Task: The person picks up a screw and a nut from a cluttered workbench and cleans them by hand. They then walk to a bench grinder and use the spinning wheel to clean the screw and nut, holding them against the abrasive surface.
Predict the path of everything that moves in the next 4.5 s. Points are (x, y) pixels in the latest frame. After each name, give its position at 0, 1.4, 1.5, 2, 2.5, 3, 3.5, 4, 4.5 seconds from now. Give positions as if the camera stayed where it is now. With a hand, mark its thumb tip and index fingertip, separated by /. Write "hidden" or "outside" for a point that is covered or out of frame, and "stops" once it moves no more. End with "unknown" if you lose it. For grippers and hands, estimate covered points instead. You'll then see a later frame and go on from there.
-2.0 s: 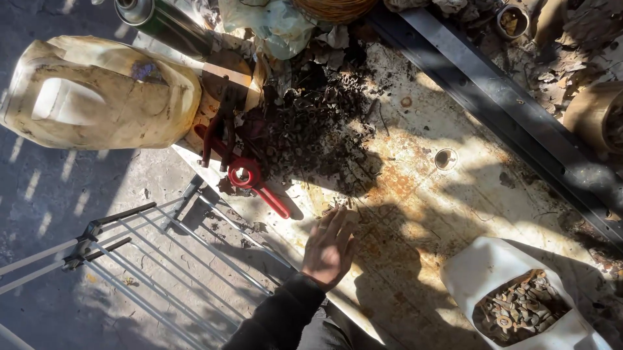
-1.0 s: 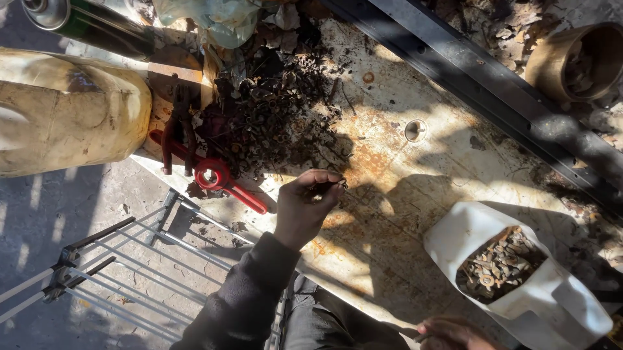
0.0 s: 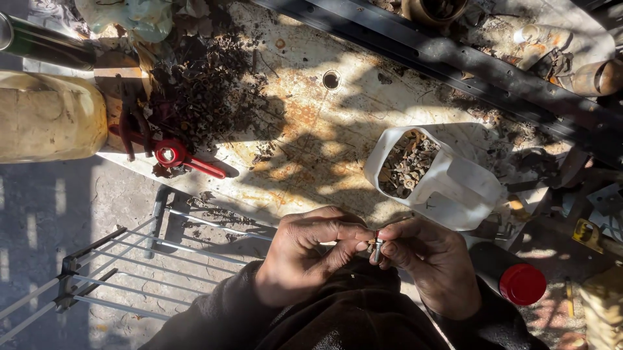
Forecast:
shiny silver hex bolt: (377, 252) hidden hidden hidden (318, 199) (329, 177) (352, 202) (377, 231) (382, 243)
slim grey bolt: hidden hidden hidden hidden hidden (259, 143) (337, 194) (368, 229) (368, 246)
left hand: (358, 246)/(368, 239) (298, 248)/(296, 246) (293, 241)/(288, 245) (254, 202)/(259, 198) (218, 123)/(218, 119) (256, 157)/(251, 149) (335, 207)/(337, 187) (372, 253)/(368, 222) (365, 267)/(367, 242)
right hand: (388, 252)/(384, 241) (342, 245)/(338, 242) (344, 244)/(339, 237) (328, 201)/(332, 227) (322, 207)/(312, 197) (331, 190)/(328, 170) (360, 208)/(355, 192) (390, 234)/(378, 218) (392, 248)/(380, 231)

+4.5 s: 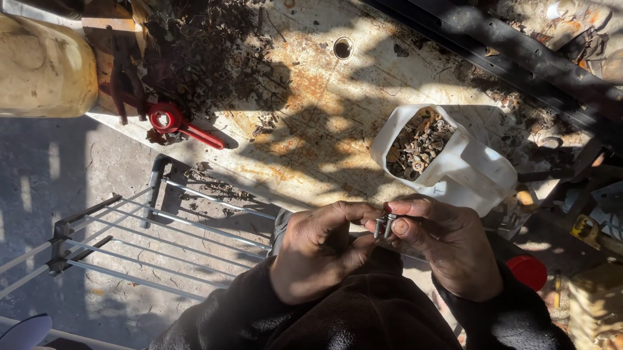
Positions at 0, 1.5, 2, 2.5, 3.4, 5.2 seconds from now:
shiny silver hex bolt: (389, 226) (370, 226) (369, 221) (360, 216) (357, 199) (360, 192)
slim grey bolt: (378, 227) (358, 226) (343, 218) hidden hidden hidden
left hand: (372, 249)/(377, 222) (350, 246)/(353, 217) (330, 237)/(329, 211) (313, 173)/(318, 168) (237, 112)/(231, 122) (212, 50)/(222, 53)
right hand: (401, 231)/(389, 212) (382, 232)/(372, 215) (379, 225)/(369, 212) (369, 217)/(360, 206) (366, 201)/(357, 190) (367, 193)/(360, 182)

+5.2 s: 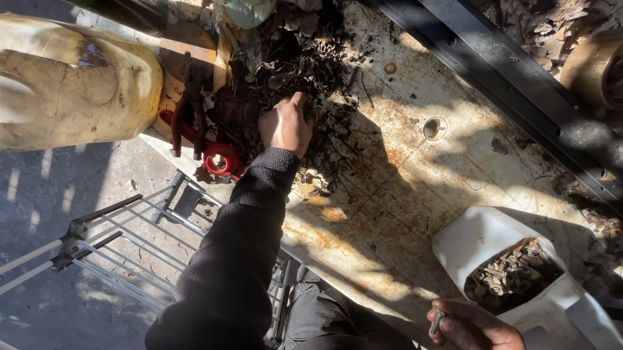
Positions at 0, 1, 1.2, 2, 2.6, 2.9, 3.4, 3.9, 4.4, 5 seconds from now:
shiny silver hex bolt: (436, 322) outside outside outside outside outside outside hidden hidden hidden
left hand: (294, 101)/(302, 105) outside outside outside outside outside outside outside outside/(348, 347) (297, 236)/(303, 237)
right hand: (446, 327)/(439, 309) outside outside outside outside outside outside (420, 349)/(419, 338) (386, 282)/(390, 283) (412, 291)/(406, 278)

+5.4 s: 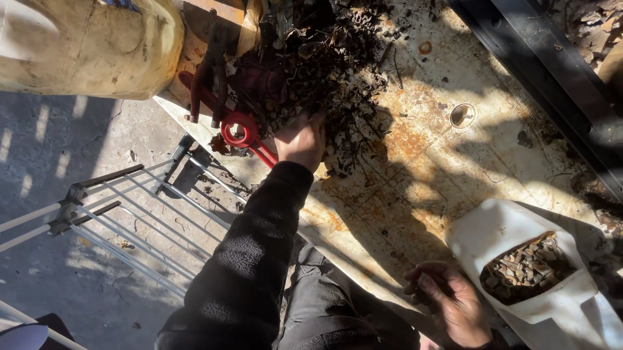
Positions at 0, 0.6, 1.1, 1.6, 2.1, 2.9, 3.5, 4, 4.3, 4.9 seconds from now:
shiny silver hex bolt: hidden (466, 325) outside outside outside outside hidden hidden hidden hidden
pale brassy hex bolt: hidden (469, 329) outside outside outside outside outside outside outside hidden
left hand: (319, 122)/(320, 112) (449, 317)/(467, 310) outside outside outside outside outside outside/(494, 347) outside outside
right hand: (427, 284)/(418, 268) (478, 331)/(469, 311) outside outside outside outside outside outside outside outside

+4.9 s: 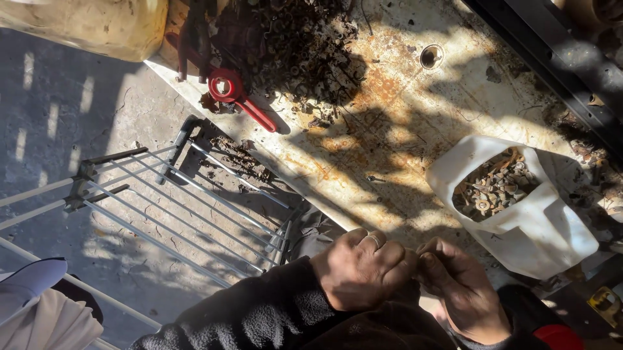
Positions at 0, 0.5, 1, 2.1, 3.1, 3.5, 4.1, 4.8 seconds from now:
shiny silver hex bolt: hidden hidden hidden (374, 274) (436, 269) (436, 268) (438, 262) (442, 264)
pale brassy hex bolt: hidden hidden hidden (366, 272) hidden hidden (428, 259) (431, 260)
left hand: (400, 263)/(412, 251) (386, 270)/(371, 286) (345, 197)/(350, 206) (317, 105)/(314, 100) (435, 266)/(445, 258) (438, 262)/(447, 255) (438, 253)/(445, 248) (442, 252)/(456, 248)
right hand: (425, 262)/(419, 269) (405, 276)/(409, 267) (397, 249)/(390, 242) (375, 280)/(367, 271) (444, 274)/(438, 257) (445, 270)/(439, 255) (450, 262)/(439, 251) (455, 264)/(442, 253)

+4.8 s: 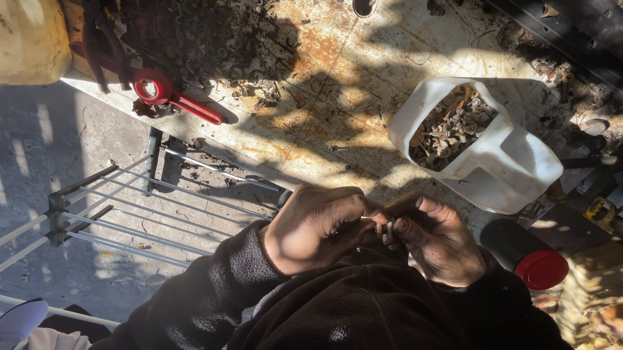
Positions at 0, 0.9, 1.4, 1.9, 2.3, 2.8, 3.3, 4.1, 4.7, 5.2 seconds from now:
shiny silver hex bolt: (390, 231) hidden hidden hidden hidden hidden (378, 210) (376, 208) hidden hidden
slim grey bolt: (339, 148) (339, 148) (339, 148) (338, 151) (329, 165) (364, 211) (371, 208) hidden hidden hidden
thin dark screw: hidden (300, 197) (302, 193) (324, 173) (320, 173) (349, 215) (356, 213) (362, 192) (327, 166) hidden
left hand: (369, 227)/(379, 221) (304, 208)/(300, 203) (304, 200)/(302, 196) (323, 182)/(321, 177) (318, 180)/(319, 172) (358, 222)/(353, 212) (370, 228)/(364, 217) (363, 205)/(356, 197) (329, 169)/(328, 162) (333, 156)/(330, 165)
right hand: (402, 228)/(390, 220) (349, 160)/(353, 156) (362, 164)/(359, 154) (346, 165)/(346, 152) (332, 164)/(331, 159) (371, 208)/(365, 207) (384, 212)/(379, 211) (384, 206)/(379, 203) (416, 230)/(410, 225) (427, 253)/(421, 243)

